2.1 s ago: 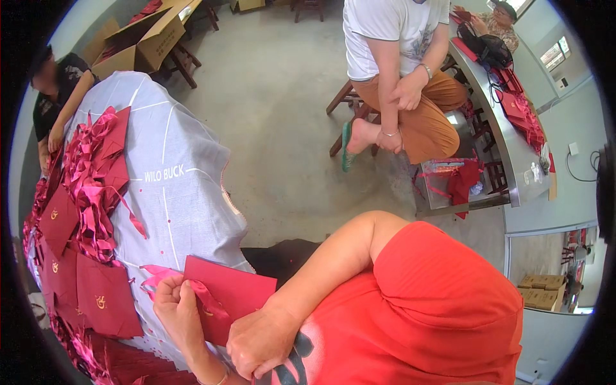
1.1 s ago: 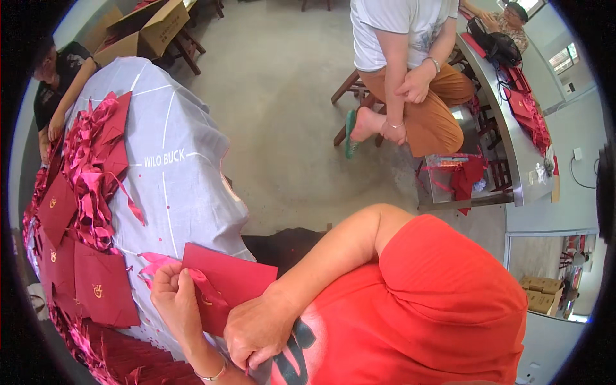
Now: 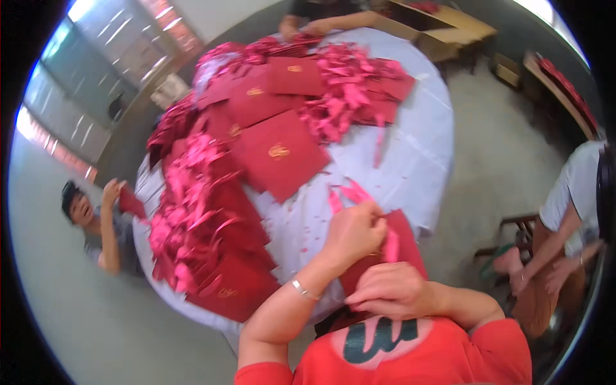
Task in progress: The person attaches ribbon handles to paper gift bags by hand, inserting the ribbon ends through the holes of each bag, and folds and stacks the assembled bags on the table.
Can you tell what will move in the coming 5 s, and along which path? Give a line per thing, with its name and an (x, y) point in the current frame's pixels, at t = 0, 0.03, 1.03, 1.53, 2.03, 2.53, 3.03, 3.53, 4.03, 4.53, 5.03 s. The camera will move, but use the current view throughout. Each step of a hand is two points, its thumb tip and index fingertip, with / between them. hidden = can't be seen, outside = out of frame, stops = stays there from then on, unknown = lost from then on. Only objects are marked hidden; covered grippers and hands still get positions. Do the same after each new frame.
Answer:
red paper gift bag with gold logo: (387, 260) (382, 258) (378, 265) (373, 262) (375, 268) stops
pink satin ribbon handle: (391, 244) (395, 244) (374, 204) (369, 206) (366, 205) (368, 207) (364, 203) (362, 202) (366, 205) (364, 208) (367, 204)
left hand: (383, 220)/(379, 215) (383, 220)/(378, 214) (346, 235)/(350, 228) (332, 243)/(338, 238) (343, 252)/(354, 247) (351, 252)/(356, 250) (352, 250)/(357, 248) (353, 252)/(358, 249) (354, 254)/(360, 249) (353, 259)/(359, 258) (347, 247)/(352, 236)
right hand: (363, 306)/(356, 299) (368, 301)/(361, 296) (393, 227)/(391, 219) (387, 224)/(387, 216) (383, 226)/(378, 218) (381, 229)/(377, 220) (369, 241)/(362, 231) (370, 234)/(362, 224) (368, 243)/(363, 235) (363, 248)/(359, 244) (371, 238)/(368, 232)

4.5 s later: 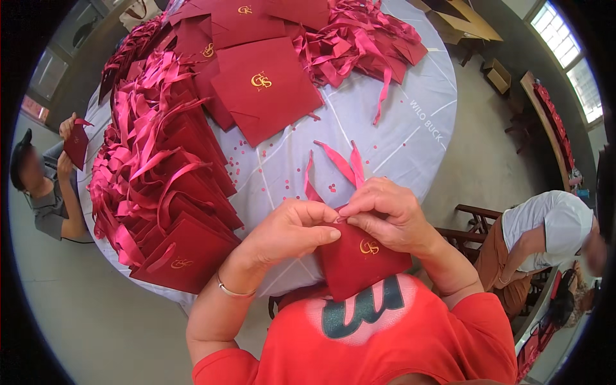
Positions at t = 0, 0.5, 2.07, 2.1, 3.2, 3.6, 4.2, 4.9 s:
red paper gift bag with gold logo: (364, 250) (362, 246) (363, 247) (363, 247) (363, 249) (363, 248) (357, 246) (353, 243)
left hand: (338, 232)/(343, 230) (328, 215)/(334, 201) (336, 226)/(341, 220) (335, 226)/(341, 220) (334, 227)/(337, 210) (333, 229)/(337, 213) (326, 221)/(334, 213) (324, 221)/(331, 213)
right hand: (350, 220)/(349, 214) (358, 207)/(357, 200) (357, 208)/(352, 202) (356, 208)/(351, 202) (354, 210)/(349, 202) (355, 210)/(350, 202) (359, 222)/(357, 218) (350, 233)/(349, 231)

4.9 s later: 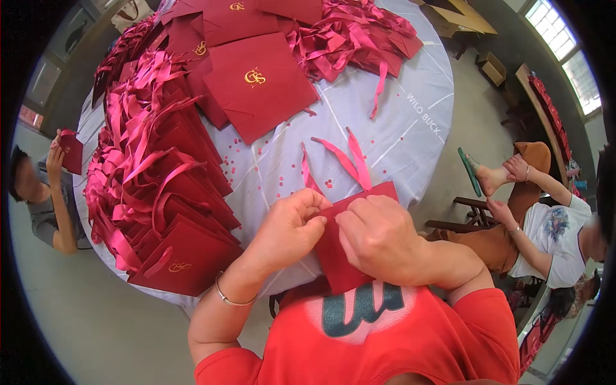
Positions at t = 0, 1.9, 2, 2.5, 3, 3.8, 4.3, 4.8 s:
red paper gift bag with gold logo: (354, 238) (356, 245) (358, 244) (375, 242) (364, 238) (356, 245) (357, 254) (356, 251)
pink satin ribbon handle: (361, 164) (346, 227) (347, 225) (360, 230) (358, 210) (352, 209) (357, 225) (355, 218)
left hand: (324, 216)/(331, 207) (316, 220)/(309, 211) (318, 221)/(311, 213) (330, 226)/(320, 218) (324, 220)/(312, 209) (325, 205)/(316, 190) (338, 212)/(345, 216) (329, 197)/(340, 194)
right hand: (351, 228)/(350, 226) (307, 219)/(294, 208) (305, 220)/(293, 209) (319, 170)/(315, 158) (328, 132)/(333, 120) (379, 194)/(378, 178) (383, 211)/(385, 187) (373, 201)/(373, 203)

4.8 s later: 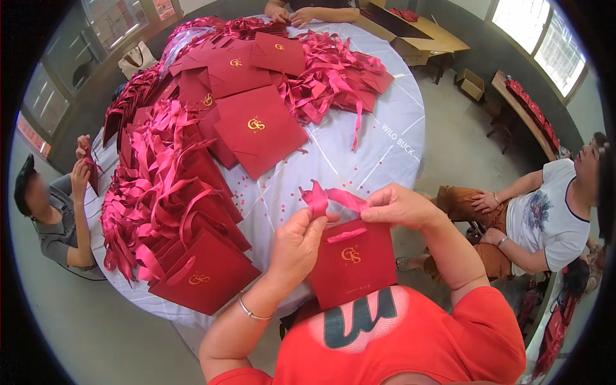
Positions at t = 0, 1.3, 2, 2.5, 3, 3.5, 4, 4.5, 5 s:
red paper gift bag with gold logo: (351, 262) (284, 131) (209, 275) (203, 290) (207, 282) (197, 268) (203, 272) (197, 272) (197, 272)
pink satin ribbon handle: (346, 234) (233, 75) (167, 273) (172, 273) (174, 262) (165, 248) (179, 267) stops
red paper gift bag with gold logo: (260, 130) (260, 130) (260, 130) (260, 130) (260, 130) (260, 130) (260, 130) (256, 131) (272, 142)
left hand: (322, 217)/(331, 215) (276, 196)/(260, 175) (353, 240)/(354, 216) (319, 257)/(329, 240) (202, 311)/(174, 302) (205, 282)/(172, 268) (204, 295)/(162, 289) (311, 272)/(313, 256) (316, 215)/(310, 183)
right hand: (360, 217)/(361, 220) (284, 85)/(278, 77) (209, 279)/(183, 251) (212, 282)/(179, 256) (212, 274)/(182, 246) (201, 261)/(169, 229) (225, 220)/(205, 171) (276, 159)/(272, 120) (298, 162)/(301, 146)

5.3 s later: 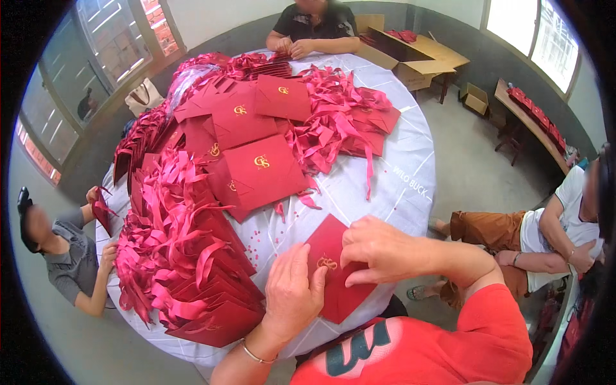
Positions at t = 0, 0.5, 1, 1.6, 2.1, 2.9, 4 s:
red paper gift bag with gold logo: (337, 269) (339, 286) (342, 286) (342, 286) (343, 286) (351, 298) (352, 309)
pink satin ribbon handle: hidden hidden (314, 154) (300, 150) (318, 77) (408, 292) (393, 284)
left hand: (320, 271)/(304, 244) (315, 263)/(306, 255) (323, 265)/(313, 262) (324, 265)/(315, 264) (332, 266)/(317, 262) (337, 268)/(323, 261) (343, 287)/(351, 280)
right hand: (349, 283)/(349, 264) (350, 269)/(344, 252) (320, 154)/(317, 147) (305, 159)/(300, 152) (325, 54)/(319, 55) (363, 276)/(357, 271) (354, 265)/(349, 263)

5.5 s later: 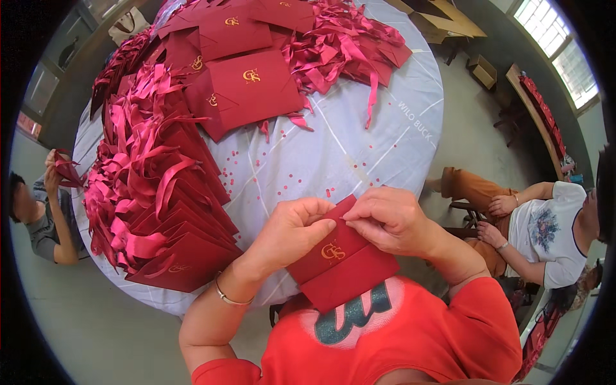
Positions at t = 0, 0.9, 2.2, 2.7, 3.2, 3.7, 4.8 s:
pink satin ribbon handle: (351, 218) (350, 211) (379, 218) (380, 222) (376, 223) (366, 219) (375, 234)
left hand: (332, 223)/(342, 214) (329, 226)/(336, 207) (331, 226)/(322, 208) (337, 226)/(330, 208) (329, 222)/(328, 207) (332, 215)/(328, 206) (310, 216)/(319, 197)
right hand: (353, 223)/(354, 218) (340, 221)/(343, 209) (323, 156)/(326, 140) (314, 180)/(332, 180) (313, 168)/(327, 170) (390, 225)/(391, 209) (364, 208)/(362, 194)

